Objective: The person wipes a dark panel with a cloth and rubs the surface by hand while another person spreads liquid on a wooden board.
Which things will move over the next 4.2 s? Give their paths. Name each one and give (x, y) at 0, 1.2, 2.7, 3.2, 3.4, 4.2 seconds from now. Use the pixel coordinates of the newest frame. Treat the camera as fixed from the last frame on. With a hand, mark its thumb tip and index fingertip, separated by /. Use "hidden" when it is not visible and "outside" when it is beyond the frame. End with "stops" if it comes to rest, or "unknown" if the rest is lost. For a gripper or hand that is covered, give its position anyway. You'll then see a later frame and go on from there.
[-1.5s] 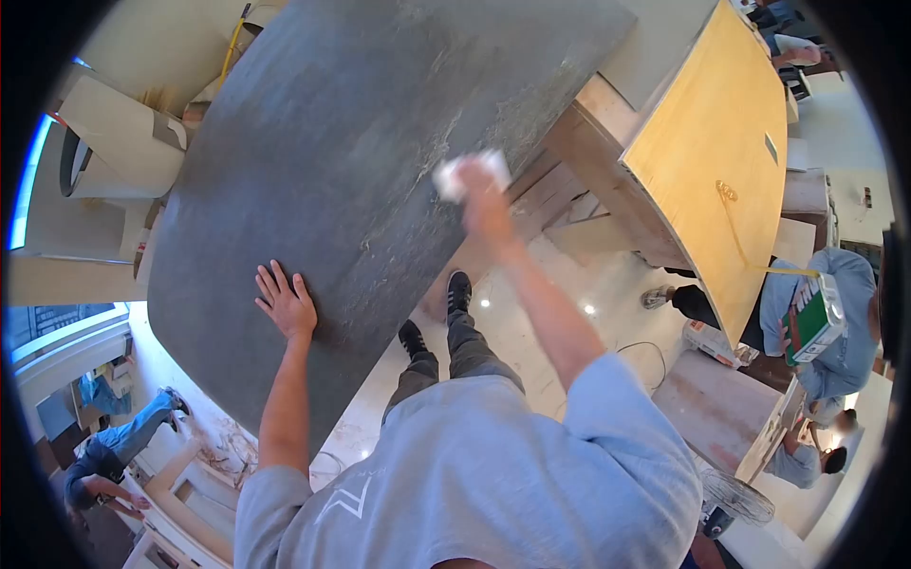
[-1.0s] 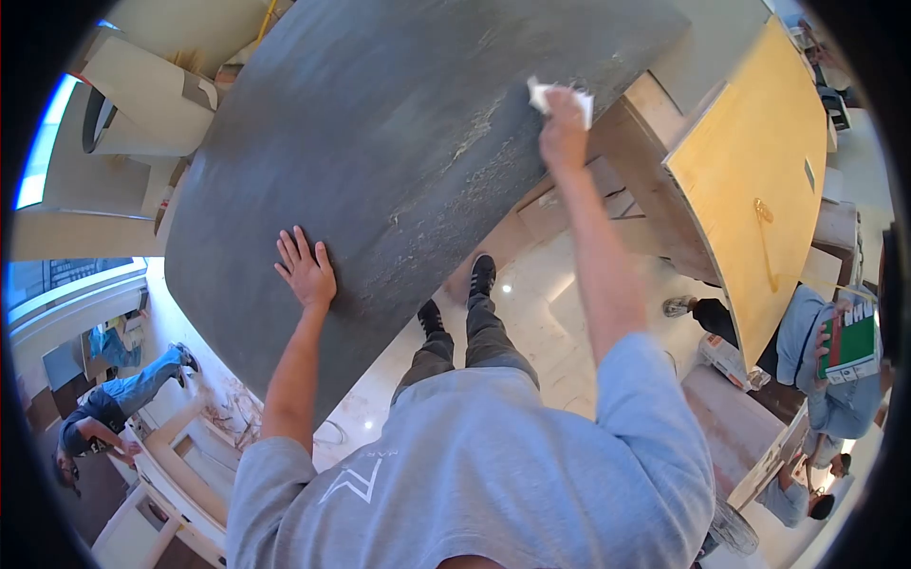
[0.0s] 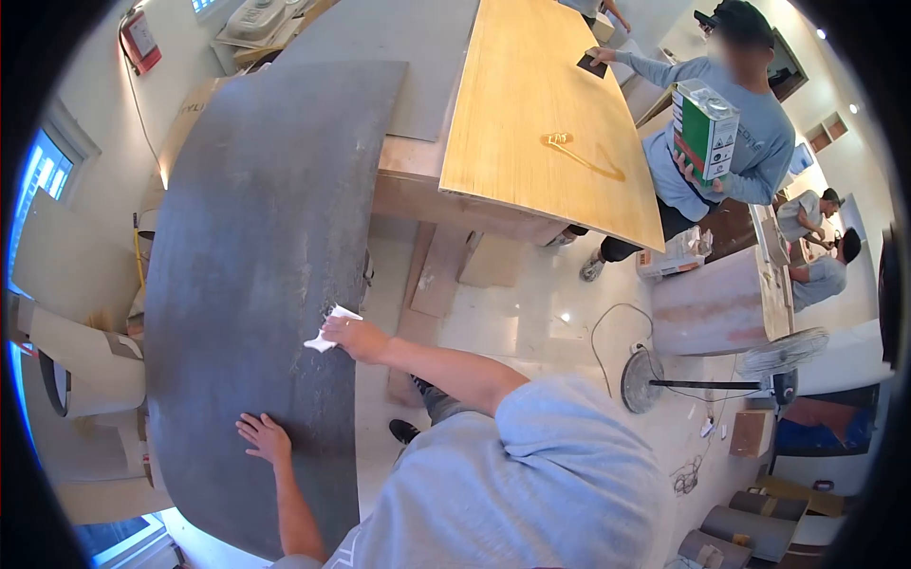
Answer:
white cloth with black pad: (332, 329) (320, 224) stops
left hand: (265, 416)/(244, 414) (345, 337)/(326, 313) (337, 339)/(323, 321) (328, 337)/(323, 326) (327, 345)/(324, 335) (334, 332)/(321, 311)
right hand: (338, 344)/(322, 335) (323, 240)/(313, 219) stops

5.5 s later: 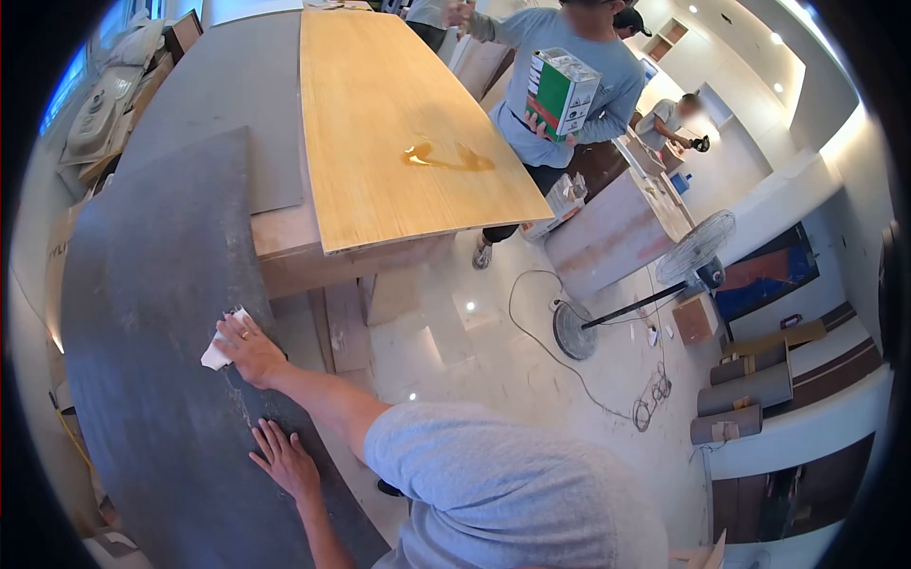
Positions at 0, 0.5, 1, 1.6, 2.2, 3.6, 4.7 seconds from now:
white cloth with black pad: (223, 341) (223, 342) (223, 343) (223, 343) (224, 343) (222, 347) (533, 460)
left hand: (291, 436)/(269, 423) (314, 446)/(283, 432) (281, 405)/(250, 395) (311, 425)/(279, 416) (285, 425)/(253, 420) (276, 425)/(278, 431) (265, 415)/(261, 419)
right hand: (234, 359)/(217, 341) (233, 360)/(217, 340) (232, 359)/(216, 340) (236, 354)/(214, 341) (236, 359)/(214, 342) (233, 354)/(217, 336) (530, 466)/(530, 467)

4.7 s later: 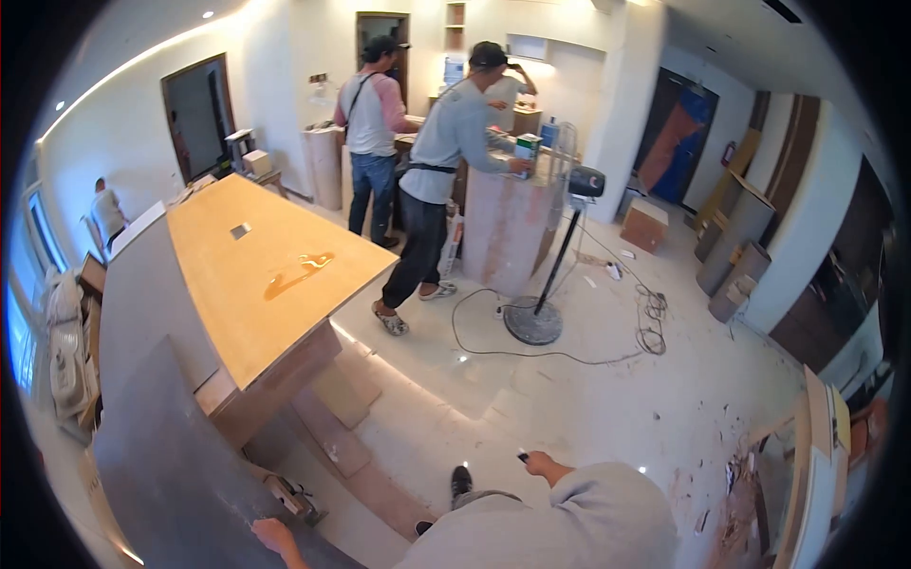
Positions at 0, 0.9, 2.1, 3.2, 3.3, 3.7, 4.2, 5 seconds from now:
white cloth with black pad: (524, 457) (567, 466) (597, 504) (535, 449) (537, 446) (547, 442) (547, 439) (540, 447)
left hand: (263, 518)/(263, 523) (423, 479)/(427, 486) (513, 368)/(503, 346) (527, 439)/(530, 435) (529, 438)/(532, 435) (542, 436)/(546, 439) (532, 433)/(538, 434) (529, 442)/(525, 444)
right hand: (524, 464)/(526, 464) (565, 470)/(566, 471) (595, 501)/(595, 505) (534, 446)/(520, 449) (535, 443)/(520, 445) (539, 446)/(526, 444) (538, 445)/(532, 446) (536, 452)/(528, 453)

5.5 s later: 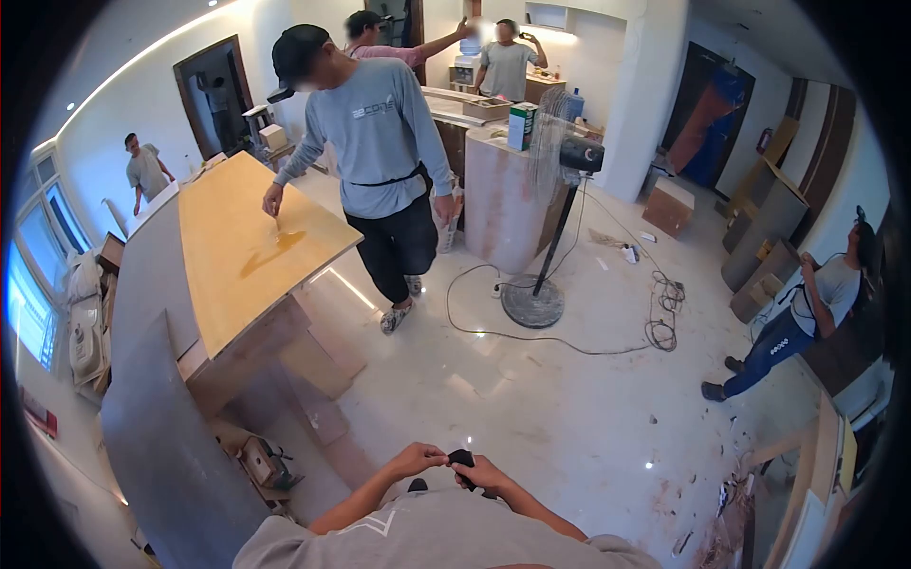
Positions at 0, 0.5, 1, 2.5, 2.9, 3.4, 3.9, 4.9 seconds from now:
white cloth with black pad: (461, 462) (478, 459) (392, 469) (202, 484) (214, 494) stops
left hand: (447, 459)/(445, 460) (280, 518)/(265, 517) (250, 507)/(232, 514) (254, 517)/(252, 521) (261, 515)/(250, 518) (260, 515)/(246, 520) (257, 522)/(257, 522) (259, 518)/(248, 520)
right hand: (451, 465)/(450, 469) (470, 465)/(471, 468) (386, 480)/(392, 482) (209, 482)/(192, 478) (218, 489)/(203, 489) stops

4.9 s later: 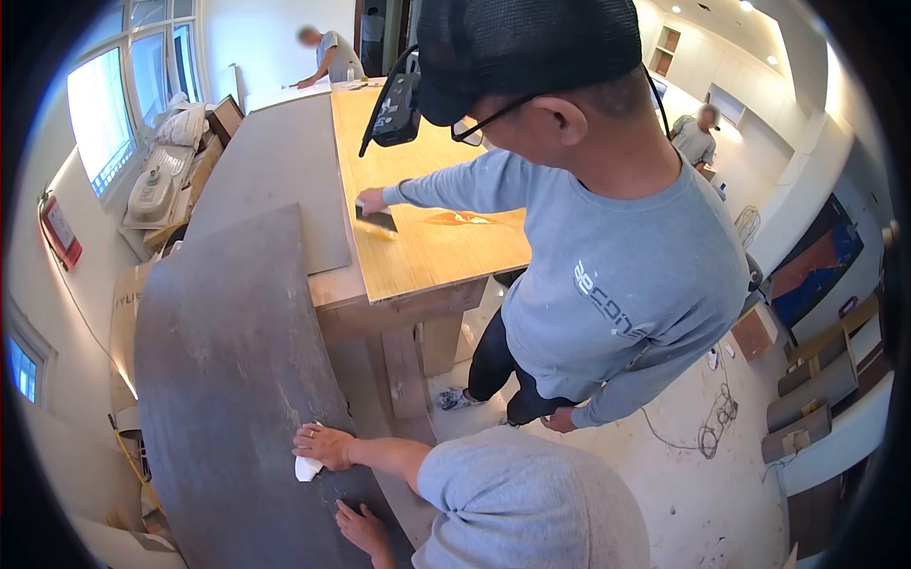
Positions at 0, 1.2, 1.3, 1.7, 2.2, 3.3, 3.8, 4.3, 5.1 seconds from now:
left hand: (361, 506)/(342, 503) (353, 505)/(350, 508) (351, 504)/(348, 507) (358, 509)/(350, 507) (353, 505)/(349, 508) (390, 522)/(390, 526) (344, 499)/(319, 496) (347, 496)/(320, 494) (341, 491)/(312, 494)

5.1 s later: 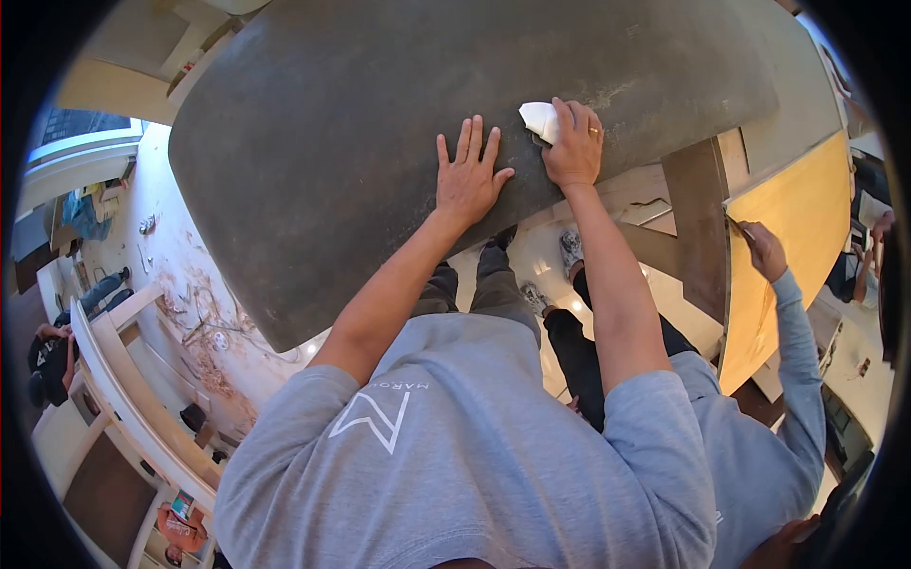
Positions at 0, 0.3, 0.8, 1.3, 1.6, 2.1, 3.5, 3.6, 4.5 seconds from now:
left hand: (510, 169)/(495, 128) (496, 173)/(491, 144) (493, 149)/(490, 144) (489, 140)/(483, 136) (481, 136)/(476, 134) (484, 127)/(484, 129) (487, 171)/(479, 168) (492, 201)/(484, 200) (485, 143)/(484, 141)

